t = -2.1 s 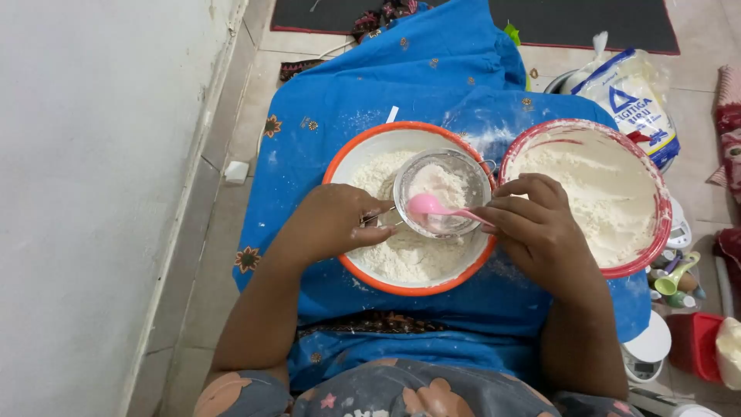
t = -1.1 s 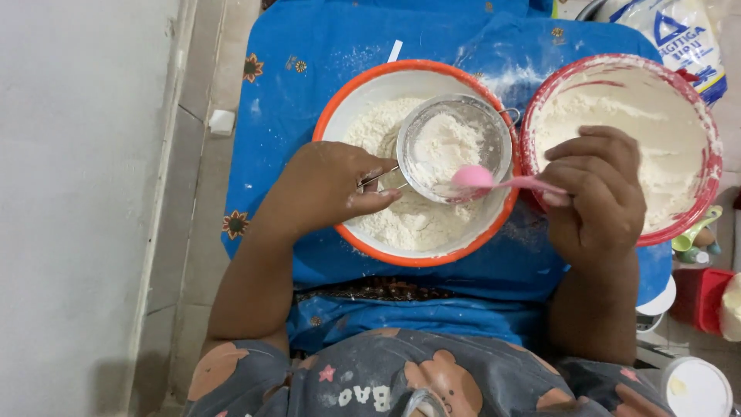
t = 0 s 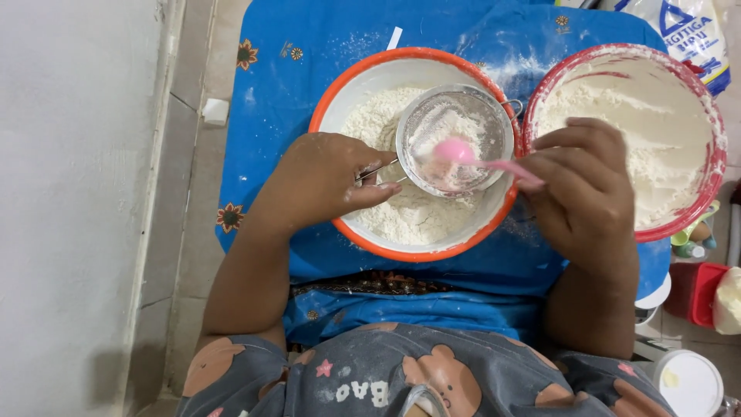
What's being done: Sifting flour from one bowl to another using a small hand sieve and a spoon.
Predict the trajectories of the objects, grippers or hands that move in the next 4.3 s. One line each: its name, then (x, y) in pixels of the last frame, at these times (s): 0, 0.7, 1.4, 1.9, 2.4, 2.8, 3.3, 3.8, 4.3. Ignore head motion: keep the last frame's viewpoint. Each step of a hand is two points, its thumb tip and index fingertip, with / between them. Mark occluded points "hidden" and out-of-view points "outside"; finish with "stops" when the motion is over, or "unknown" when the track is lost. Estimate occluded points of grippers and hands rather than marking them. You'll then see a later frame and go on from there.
pink plastic spoon: (486, 162) (465, 178) (462, 162) (487, 138) (476, 177) (483, 133) (460, 172) (475, 171) (483, 144)
right hand: (513, 177)/(515, 164) (496, 201)/(499, 184) (493, 186)/(495, 169) (513, 156)/(516, 151) (512, 191)/(512, 181) (509, 154)/(513, 148) (497, 196)/(497, 174) (506, 185)/(512, 167) (507, 162)/(513, 157)

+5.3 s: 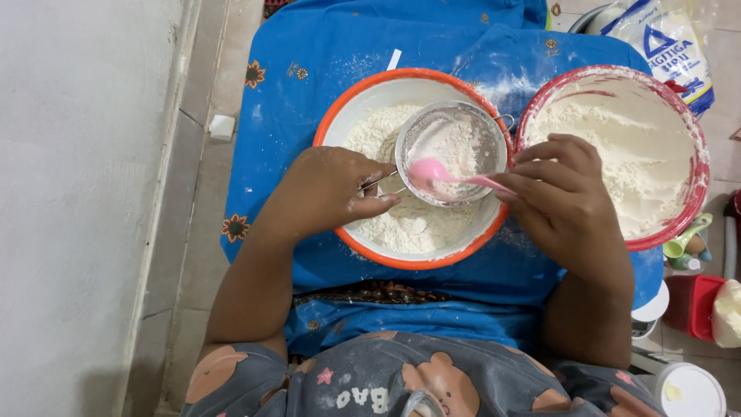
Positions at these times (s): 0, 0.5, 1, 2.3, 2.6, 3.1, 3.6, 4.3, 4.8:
pink plastic spoon: (460, 178) (476, 172) (481, 176) (467, 170) (460, 177) (462, 189) (479, 151) (488, 159) (463, 164)
right hand: (498, 199)/(496, 182) (504, 188)/(513, 177) (511, 182)/(517, 178) (496, 188)/(500, 178) (491, 203)/(496, 186) (499, 209)/(503, 196) (506, 178)/(510, 172) (517, 175)/(524, 167) (495, 191)/(490, 169)

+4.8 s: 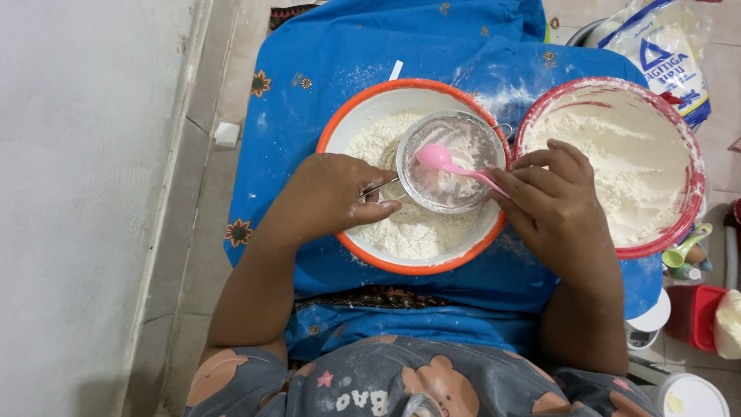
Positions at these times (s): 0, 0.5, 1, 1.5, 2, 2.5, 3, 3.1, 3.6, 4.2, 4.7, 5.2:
pink plastic spoon: (462, 170) (478, 180) (480, 172) (487, 183) (475, 181) (470, 185) (468, 190) (466, 185) (480, 154) (486, 189) (473, 165) (476, 184)
right hand: (494, 197)/(488, 176) (497, 202)/(500, 188) (502, 193)/(504, 182) (518, 194)/(519, 187) (509, 197)/(502, 181) (505, 203)/(496, 186) (501, 209)/(495, 191) (502, 208)/(491, 187) (512, 187)/(504, 162) (526, 200)/(519, 190) (510, 189)/(494, 172) (510, 198)/(500, 185)

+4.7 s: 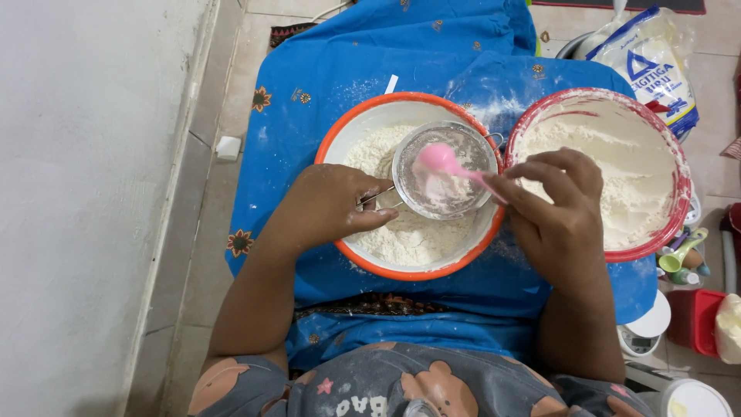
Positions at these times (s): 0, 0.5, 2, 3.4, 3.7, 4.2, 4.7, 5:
pink plastic spoon: (464, 173) (467, 191) (470, 173) (489, 174) (483, 184) (473, 179) (452, 189) (486, 190)
right hand: (500, 195)/(485, 179) (501, 204)/(491, 191) (498, 193)/(497, 183) (524, 188)/(525, 179) (515, 189)/(521, 180) (506, 196)/(506, 180) (496, 209)/(483, 191) (527, 195)/(527, 190)

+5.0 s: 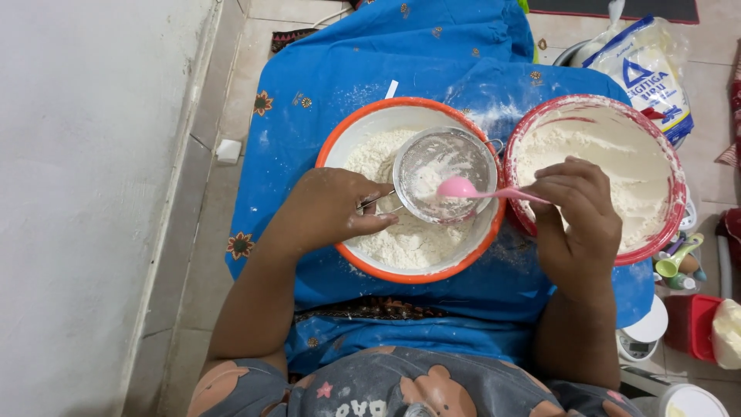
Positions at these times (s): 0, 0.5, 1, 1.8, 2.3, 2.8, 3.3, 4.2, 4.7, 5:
pink plastic spoon: (486, 195) (476, 171) (461, 194) (456, 196) (454, 184) (452, 187) (459, 192) (476, 196) (487, 175) (488, 178)
right hand: (527, 199)/(527, 194) (502, 195)/(504, 185) (495, 212)/(496, 203) (502, 207)/(500, 191) (488, 207)/(486, 190) (490, 209)/(487, 194) (488, 211)/(489, 201) (515, 210)/(516, 206) (524, 186)/(525, 188) (521, 195)/(527, 188)

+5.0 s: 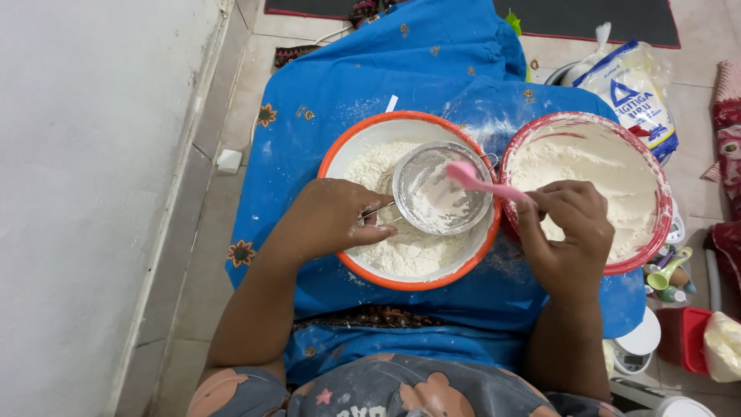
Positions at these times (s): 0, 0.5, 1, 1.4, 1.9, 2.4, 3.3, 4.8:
pink plastic spoon: (485, 186) (452, 216) (485, 179) (467, 188) (452, 212) (457, 214) (471, 217) (468, 194)
right hand: (517, 203)/(523, 196) (493, 236)/(491, 223) (512, 198)/(517, 193) (496, 203)/(498, 199) (487, 222)/(488, 215) (493, 234)/(494, 218) (512, 223)/(511, 215) (503, 210)/(508, 197)

